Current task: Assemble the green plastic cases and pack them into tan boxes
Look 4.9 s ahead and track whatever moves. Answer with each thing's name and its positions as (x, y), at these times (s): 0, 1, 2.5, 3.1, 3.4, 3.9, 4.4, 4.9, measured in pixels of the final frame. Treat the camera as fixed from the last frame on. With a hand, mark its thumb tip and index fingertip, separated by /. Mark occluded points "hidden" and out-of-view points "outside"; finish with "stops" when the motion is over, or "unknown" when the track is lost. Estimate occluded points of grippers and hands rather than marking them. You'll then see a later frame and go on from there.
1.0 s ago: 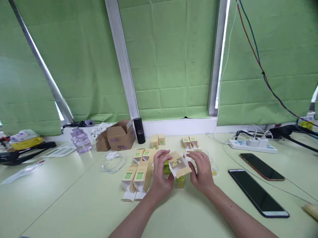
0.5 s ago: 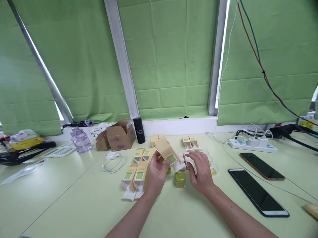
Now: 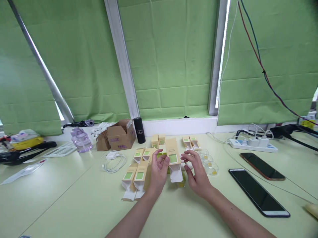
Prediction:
left hand: (168, 155)/(163, 151) (169, 158)/(166, 152) (175, 165)/(174, 157) (185, 182)/(176, 152) (181, 172)/(175, 153) (176, 167)/(172, 155) stops

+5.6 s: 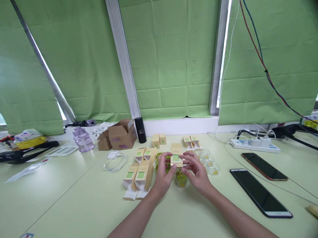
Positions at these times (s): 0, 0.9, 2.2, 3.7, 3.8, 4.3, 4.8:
tan cardboard box: (176, 159) (177, 159) (174, 153) (169, 159) (173, 161) (184, 176) (186, 179)
clear case with green lid: (181, 179) (181, 179) (181, 179) (188, 162) (190, 159) (193, 155) (194, 155)
left hand: (176, 164)/(172, 156) (176, 163)/(172, 156) (172, 161)/(169, 151) (169, 161)/(164, 153) (172, 163)/(167, 154) (181, 179)/(180, 166) (180, 173)/(179, 167)
right hand: (182, 167)/(180, 158) (182, 165)/(179, 159) (179, 172)/(175, 162) (189, 164)/(187, 157) (192, 161)/(191, 153) (197, 157)/(196, 150) (197, 156)/(197, 150)

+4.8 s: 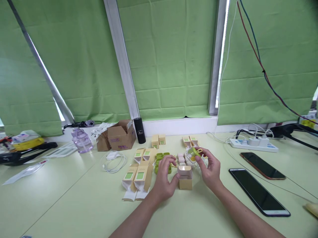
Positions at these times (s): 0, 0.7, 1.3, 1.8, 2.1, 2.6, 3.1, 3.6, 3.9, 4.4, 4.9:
clear case with green lid: (193, 155) (192, 156) (183, 162) (183, 162) (182, 165) (181, 169) (181, 171) (180, 173) stops
left hand: (179, 173)/(178, 167) (177, 169)/(177, 159) (174, 169)/(174, 159) (173, 170)/(175, 159) stops
right hand: (196, 156)/(196, 150) (195, 156)/(195, 150) (186, 164)/(183, 155) (186, 163)/(184, 155) (186, 167)/(181, 159) (184, 171)/(180, 165) (182, 175)/(181, 170) (183, 169)/(182, 173) (182, 170)/(181, 174) (182, 171)/(181, 175) (184, 168)/(181, 171)

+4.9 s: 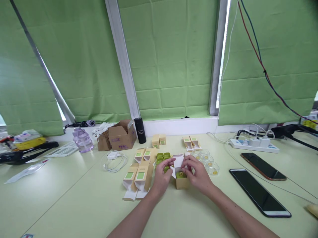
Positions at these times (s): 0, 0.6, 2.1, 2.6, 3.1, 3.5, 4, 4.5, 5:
left hand: (172, 171)/(175, 160) (173, 170)/(176, 160) (179, 172)/(176, 162) (179, 172)/(175, 162) (179, 171)/(177, 165) (180, 170)/(178, 168) (179, 171)/(178, 168) (174, 165)/(176, 168) (177, 168)/(177, 169)
right hand: (184, 168)/(182, 171) (193, 164)/(188, 159) (184, 168)/(184, 157) (183, 168)/(183, 157) (183, 168)/(182, 157) (185, 167)/(183, 159) (185, 166)/(185, 166) (186, 171)/(185, 172) (186, 175)/(185, 175)

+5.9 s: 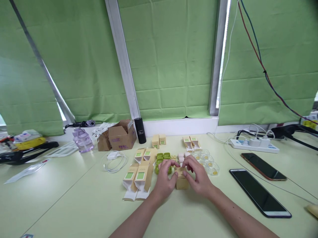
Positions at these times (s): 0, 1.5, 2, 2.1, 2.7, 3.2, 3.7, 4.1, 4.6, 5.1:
tan cardboard box: (182, 179) (182, 177) (182, 177) (182, 177) (181, 175) (184, 173) (167, 142) (166, 143) (163, 140) (163, 140)
left hand: (177, 172)/(179, 169) (176, 173)/(179, 166) (173, 171)/(176, 167) (172, 170)/(175, 167) (171, 166)/(173, 167) (183, 181)/(186, 166) (166, 144)/(169, 135) (164, 146)/(166, 139) (166, 152)/(168, 148) (169, 152)/(168, 147)
right hand: (184, 170)/(183, 170) (192, 176)/(182, 159) (191, 181)/(179, 162) (192, 180)/(181, 161) (197, 167)/(188, 157) (196, 167)/(188, 156) (194, 168)/(186, 158) (191, 169)/(184, 159) (191, 170)/(183, 159) (186, 175)/(180, 175)

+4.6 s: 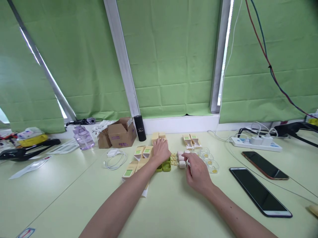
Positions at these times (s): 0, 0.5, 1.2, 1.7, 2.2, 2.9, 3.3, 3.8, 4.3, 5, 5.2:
green plastic case lid: (166, 167) (166, 167) (166, 167) (166, 167) (166, 167) (166, 167) (166, 167) (168, 168) (174, 167) (176, 165) (176, 165)
left hand: (166, 149)/(168, 146) (168, 150)/(168, 145) (169, 148)/(167, 143) (170, 148)/(168, 139) (163, 158)/(167, 157) (164, 172)/(165, 173) (163, 171)/(165, 174) (164, 171)/(166, 176) (170, 171)/(174, 177) (169, 169)/(173, 160) (170, 169)/(175, 161)
right hand: (190, 168)/(182, 158) (185, 173)/(178, 173) (183, 177)/(179, 178) (183, 178)/(178, 179) (183, 179)/(179, 181) (181, 184)/(180, 188) (182, 182)/(180, 186) (184, 173)/(180, 174) (183, 172)/(178, 161) (182, 169)/(180, 157) (182, 169)/(181, 157)

